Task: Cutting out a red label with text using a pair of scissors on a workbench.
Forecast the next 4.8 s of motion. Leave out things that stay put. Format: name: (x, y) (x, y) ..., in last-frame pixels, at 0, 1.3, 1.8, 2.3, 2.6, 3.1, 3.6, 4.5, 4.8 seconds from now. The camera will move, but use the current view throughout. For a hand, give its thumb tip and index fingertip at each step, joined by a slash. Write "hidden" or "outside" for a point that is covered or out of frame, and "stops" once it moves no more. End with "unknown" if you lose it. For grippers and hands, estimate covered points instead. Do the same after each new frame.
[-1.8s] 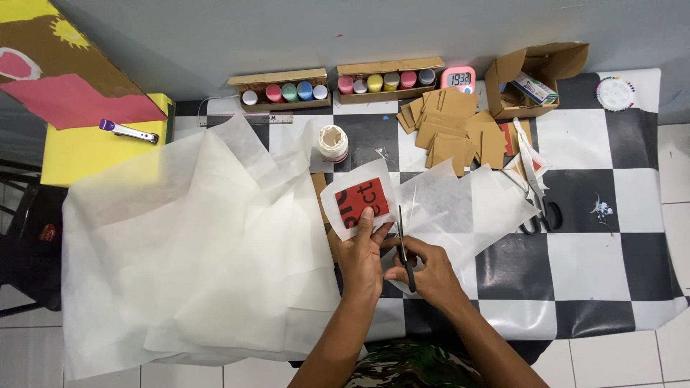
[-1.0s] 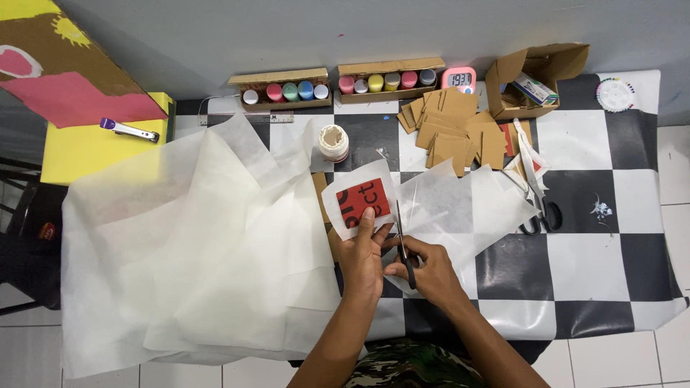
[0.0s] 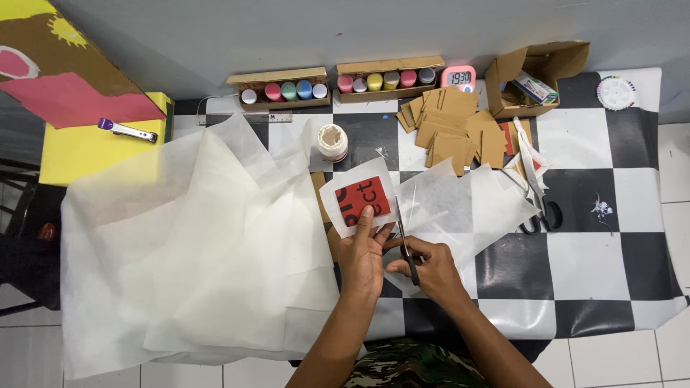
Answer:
red text label on white backing: (360, 199) (363, 201) (364, 202) (365, 202) (367, 201) (368, 201) (369, 202) (372, 205) (374, 208)
black-handled scissors: (404, 239) (406, 237) (406, 236) (406, 235) (407, 232) (407, 231) (407, 226) stops
left hand: (367, 206)/(362, 197) (371, 211)/(366, 200) (373, 211)/(365, 199) (374, 211)/(364, 198) (375, 210)/(363, 196) (375, 211)/(363, 197) (378, 210)/(368, 196) (380, 212)/(370, 197) (382, 215)/(370, 200)
right hand: (387, 266)/(390, 250) (388, 263)/(392, 247) (389, 260)/(392, 246) (389, 260)/(393, 245) (390, 257)/(395, 245) (389, 255)/(395, 243) (392, 252)/(398, 243) stops

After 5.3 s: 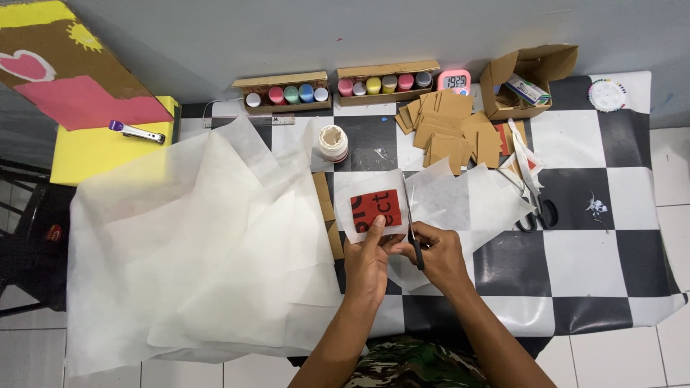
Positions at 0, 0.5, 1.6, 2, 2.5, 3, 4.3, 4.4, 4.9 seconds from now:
red text label on white backing: (374, 209) (376, 212) (388, 222) (390, 223) (391, 221) (396, 225) (370, 201) (363, 198) (357, 199)
black-handled scissors: (411, 223) (411, 226) (438, 211) (435, 212) (437, 210) (442, 209) (416, 234) (406, 237) (397, 252)
left hand: (381, 216)/(370, 201) (382, 221)/(372, 203) (390, 227)/(386, 217) (389, 223)/(387, 215) (390, 221)/(388, 215) (393, 225)/(392, 218) (373, 209)/(368, 202) (368, 207)/(361, 199) (361, 207)/(352, 197)
right hand: (394, 248)/(402, 242) (392, 249)/(399, 243) (403, 231)/(413, 220) (396, 235)/(408, 221) (400, 231)/(412, 221) (403, 226)/(416, 213) (396, 255)/(396, 240) (389, 267)/(389, 250) (378, 277)/(379, 260)

